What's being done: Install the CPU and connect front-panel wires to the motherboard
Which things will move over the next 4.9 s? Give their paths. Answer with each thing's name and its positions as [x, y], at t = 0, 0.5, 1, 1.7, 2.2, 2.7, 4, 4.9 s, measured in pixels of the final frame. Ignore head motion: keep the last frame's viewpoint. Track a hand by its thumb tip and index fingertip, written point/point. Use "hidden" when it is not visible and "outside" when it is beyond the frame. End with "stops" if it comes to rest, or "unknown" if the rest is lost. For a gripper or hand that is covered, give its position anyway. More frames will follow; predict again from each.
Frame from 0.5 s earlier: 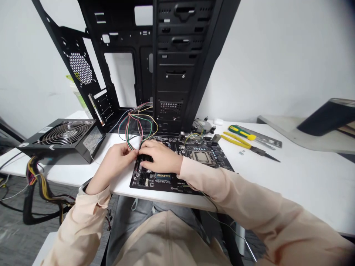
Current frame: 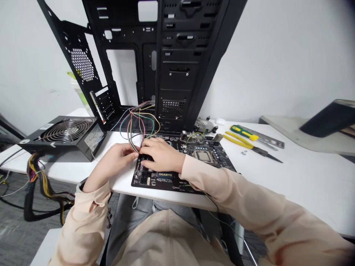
bundle of colored front-panel wires: [139, 126] [139, 126] [140, 125] [139, 125] [141, 123] [147, 123] [151, 126] [151, 126]
left hand: [141, 154]/[141, 156] [137, 155]/[142, 157] [138, 156]/[140, 159] [133, 153]/[132, 150] [123, 156]/[125, 154] [133, 163]/[132, 164] [135, 159]/[127, 170] [133, 160]/[132, 167]
right hand: [141, 163]/[140, 156] [143, 161]/[140, 157] [144, 160]/[141, 158] [143, 160]/[139, 156] [146, 157]/[142, 152] stops

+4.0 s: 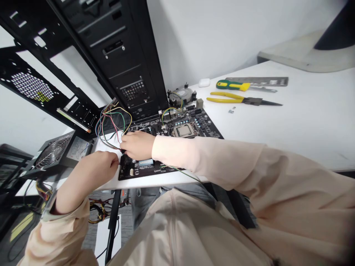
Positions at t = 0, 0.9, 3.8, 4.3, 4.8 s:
black Gigabyte motherboard: [169, 143] [169, 143] [196, 141] [189, 142] [195, 141]
bundle of colored front-panel wires: [113, 124] [114, 124] [128, 119] stops
black power supply with fan and cables: [57, 156] [57, 156] [67, 166] [75, 167] [83, 168]
left hand: [114, 160]/[111, 171] [112, 161]/[117, 166] [47, 134]/[60, 146] unknown
right hand: [125, 151]/[123, 149] [125, 152]/[124, 150] [151, 146]/[146, 146] [150, 153]/[144, 147] [242, 74]/[238, 73]

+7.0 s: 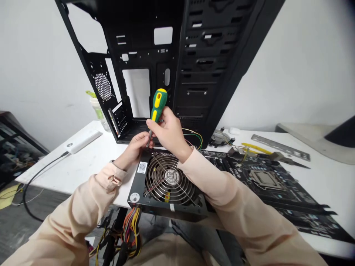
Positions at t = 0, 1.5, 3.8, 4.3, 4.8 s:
green and yellow screwdriver: [156, 112] [153, 117] stops
left hand: [150, 136]/[151, 141] [152, 141]/[153, 144] [154, 144]/[150, 146] stops
right hand: [146, 119]/[155, 118] [144, 124]/[153, 120] [144, 126]/[142, 116] [143, 129]/[146, 120] [143, 128]/[145, 117]

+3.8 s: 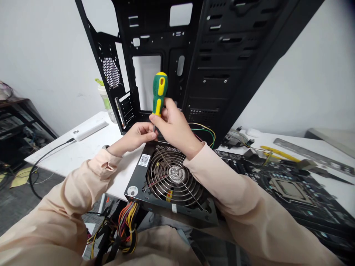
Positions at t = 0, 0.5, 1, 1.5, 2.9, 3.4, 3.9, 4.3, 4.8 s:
right hand: [150, 116]/[149, 104] [148, 118]/[153, 109] [148, 117]/[151, 105] [151, 117]/[153, 104] [147, 120]/[155, 112] [147, 123]/[150, 111] [149, 118]/[149, 107] [147, 121]/[152, 107] [147, 121]/[151, 111]

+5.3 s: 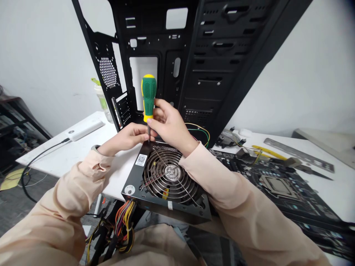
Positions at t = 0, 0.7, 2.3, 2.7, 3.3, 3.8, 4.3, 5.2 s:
green and yellow screwdriver: [149, 104] [153, 105] [154, 105] [152, 104] [149, 104] [116, 111] [128, 131] [129, 133]
left hand: [154, 139]/[153, 142] [155, 141]/[154, 143] [157, 139]/[156, 139] [158, 138]/[146, 140] [154, 137]/[147, 143] [143, 167]/[140, 168] [126, 182]/[132, 183] [133, 184]/[132, 186]
right hand: [147, 120]/[145, 106] [144, 123]/[145, 109] [144, 122]/[147, 113] unknown

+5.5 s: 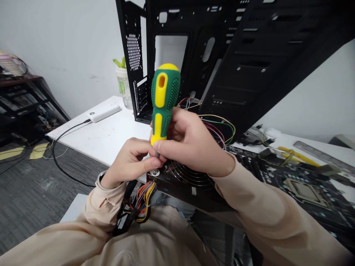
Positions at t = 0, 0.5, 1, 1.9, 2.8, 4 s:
green and yellow screwdriver: [163, 113] [163, 115] [167, 117] [158, 119] [161, 117] [136, 120]
left hand: [166, 163]/[160, 168] [164, 166]/[158, 167] [166, 165]/[156, 171] [162, 165]/[165, 166] [165, 160]/[165, 161] [161, 164]/[160, 170]
right hand: [153, 144]/[158, 134] [153, 148]/[152, 135] [157, 155]/[143, 126] [151, 150]/[145, 129] [145, 158]/[149, 136] [146, 158]/[140, 133]

